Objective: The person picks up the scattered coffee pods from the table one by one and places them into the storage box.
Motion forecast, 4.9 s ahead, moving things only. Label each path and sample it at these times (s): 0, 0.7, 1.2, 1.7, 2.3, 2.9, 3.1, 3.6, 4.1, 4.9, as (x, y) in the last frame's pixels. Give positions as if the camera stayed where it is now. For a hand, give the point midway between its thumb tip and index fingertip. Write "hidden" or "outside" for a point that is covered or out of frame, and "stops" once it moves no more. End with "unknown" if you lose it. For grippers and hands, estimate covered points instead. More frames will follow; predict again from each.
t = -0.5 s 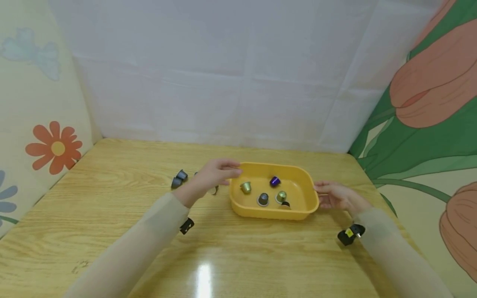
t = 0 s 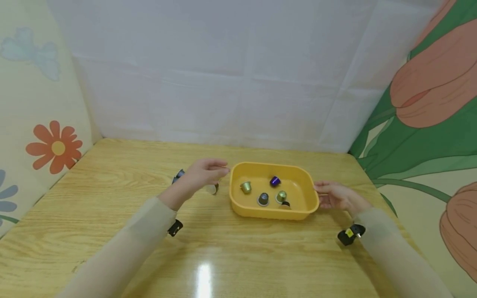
left hand: (220, 167) (202, 168) (193, 167) (186, 168) (179, 170) (173, 174) (173, 176) (171, 178) (172, 186) (169, 187)

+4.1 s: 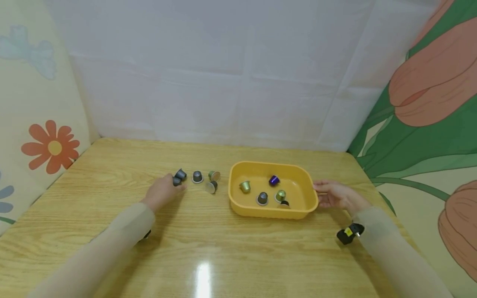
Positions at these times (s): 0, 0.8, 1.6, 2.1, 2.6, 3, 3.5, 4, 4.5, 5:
dark gray coffee pod: (177, 181) (173, 179) (174, 175) (183, 173) (191, 172) (196, 173) (207, 175) (217, 176) (226, 178) (235, 180)
left hand: (171, 186) (168, 187) (170, 179) (180, 175) (188, 173) (194, 178) (204, 180) (214, 179) (224, 183) (232, 185)

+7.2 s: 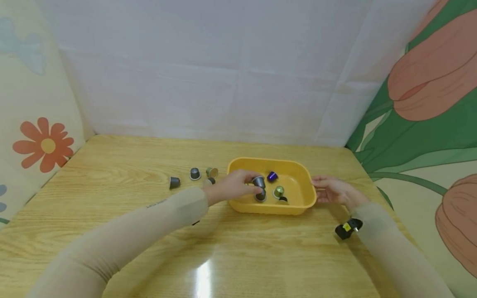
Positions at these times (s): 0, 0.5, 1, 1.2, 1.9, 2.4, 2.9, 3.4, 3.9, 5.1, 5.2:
dark gray coffee pod: (259, 181) (266, 182) (275, 185) (278, 185) (289, 188) (293, 192) (294, 194) (299, 203) stops
left hand: (255, 184) (263, 186) (273, 191) (276, 189) (286, 194) (290, 198) (291, 198) (292, 191) (279, 184) (246, 183) (245, 183)

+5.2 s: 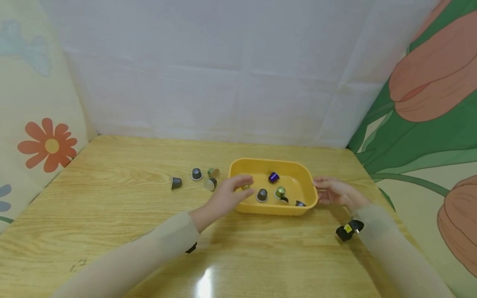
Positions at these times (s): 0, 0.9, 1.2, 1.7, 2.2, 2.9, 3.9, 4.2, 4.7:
left hand: (246, 184) (229, 179) (223, 177) (211, 172) (201, 171) (188, 171) (173, 172) (172, 175) (170, 178)

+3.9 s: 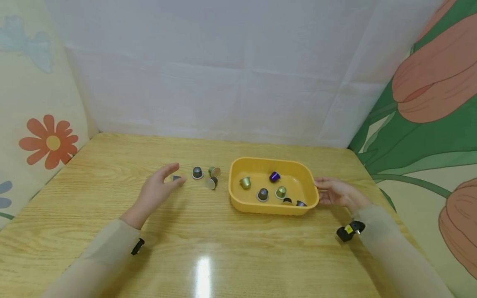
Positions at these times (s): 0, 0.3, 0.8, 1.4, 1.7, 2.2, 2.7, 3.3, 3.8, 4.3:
dark gray coffee pod: (177, 178) (177, 178) (177, 178) (177, 178) (178, 180) (177, 180) (182, 177) (189, 177) (195, 172) (206, 174)
left hand: (174, 170) (173, 173) (171, 176) (171, 178) (171, 179) (170, 179) (174, 176) (181, 176) (186, 172) (197, 173)

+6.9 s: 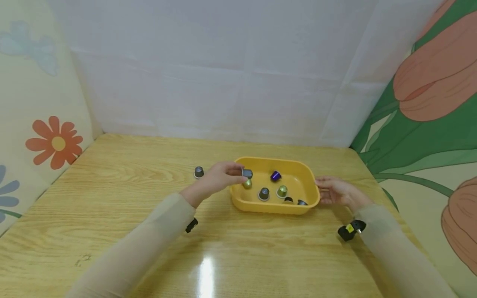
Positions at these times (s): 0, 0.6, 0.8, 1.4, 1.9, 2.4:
dark gray coffee pod: (247, 174) (256, 175) (260, 176) (268, 177) (274, 177) (278, 179)
left hand: (238, 173) (248, 174) (251, 174) (259, 176) (264, 176) (269, 179)

